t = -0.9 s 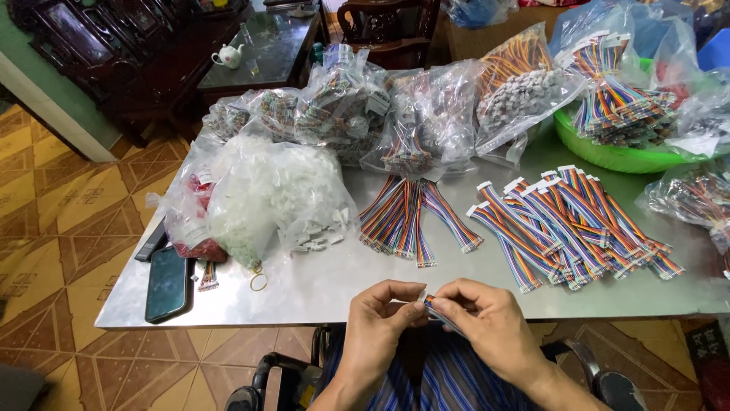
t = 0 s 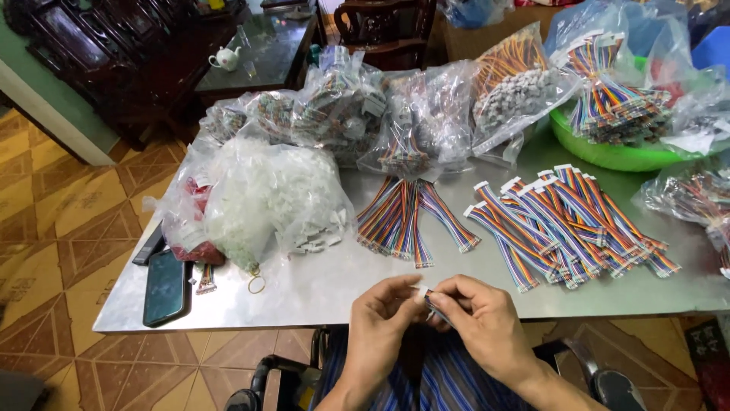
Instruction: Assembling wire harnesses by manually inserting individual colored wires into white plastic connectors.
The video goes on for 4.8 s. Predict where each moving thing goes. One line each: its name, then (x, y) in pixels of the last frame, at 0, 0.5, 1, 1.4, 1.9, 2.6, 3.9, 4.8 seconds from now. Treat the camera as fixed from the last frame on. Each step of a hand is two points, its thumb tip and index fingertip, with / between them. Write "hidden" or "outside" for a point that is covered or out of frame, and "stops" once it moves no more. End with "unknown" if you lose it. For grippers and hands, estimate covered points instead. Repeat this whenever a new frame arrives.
rainbow wire harness with white connector: (447, 317) (432, 314) (508, 232) stops
rainbow ribbon wire strip: (445, 217) (445, 217) (445, 217) (445, 219) (453, 257) (429, 278) (452, 307) (446, 351)
left hand: (423, 298)/(422, 278) (390, 280)/(395, 286) (382, 281)/(387, 274) (383, 282)/(386, 274) (427, 309)/(429, 309) (416, 310)/(420, 322) (436, 358)/(438, 371) (433, 310)/(425, 318)
right hand: (430, 299)/(428, 304) (425, 311)/(429, 326) (456, 247)/(470, 225) (472, 236)/(463, 227) (428, 298)/(434, 306) (420, 305)/(424, 316) (443, 281)/(441, 282) (414, 328)/(416, 334)

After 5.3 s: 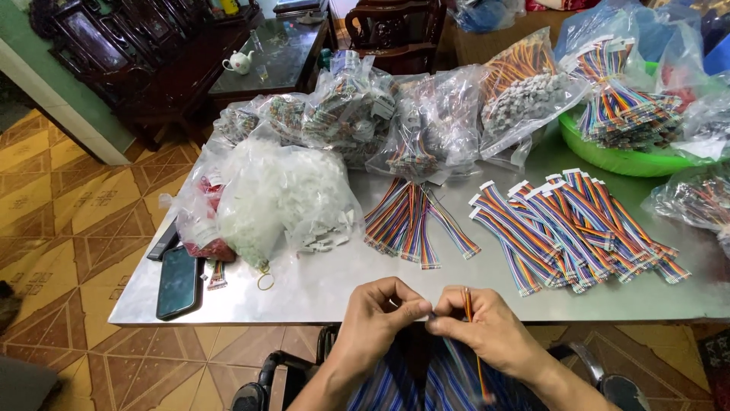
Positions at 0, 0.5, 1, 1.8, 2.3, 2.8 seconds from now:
rainbow ribbon wire strip: (462, 348) (456, 335) (474, 328) (462, 319) (464, 322) (476, 333)
small white plastic connector: hidden hidden (332, 238) (417, 288) (419, 293) (421, 296)
left hand: (432, 304)/(423, 310) (422, 290)/(418, 303) (343, 243)/(336, 246) (413, 285)/(418, 276) (416, 287)/(423, 282) (420, 301)/(427, 285)
right hand: (429, 324)/(450, 331) (424, 302)/(425, 310) (439, 291)/(444, 302) (432, 299)/(433, 308) (433, 300)/(436, 313) (435, 302)/(437, 314)

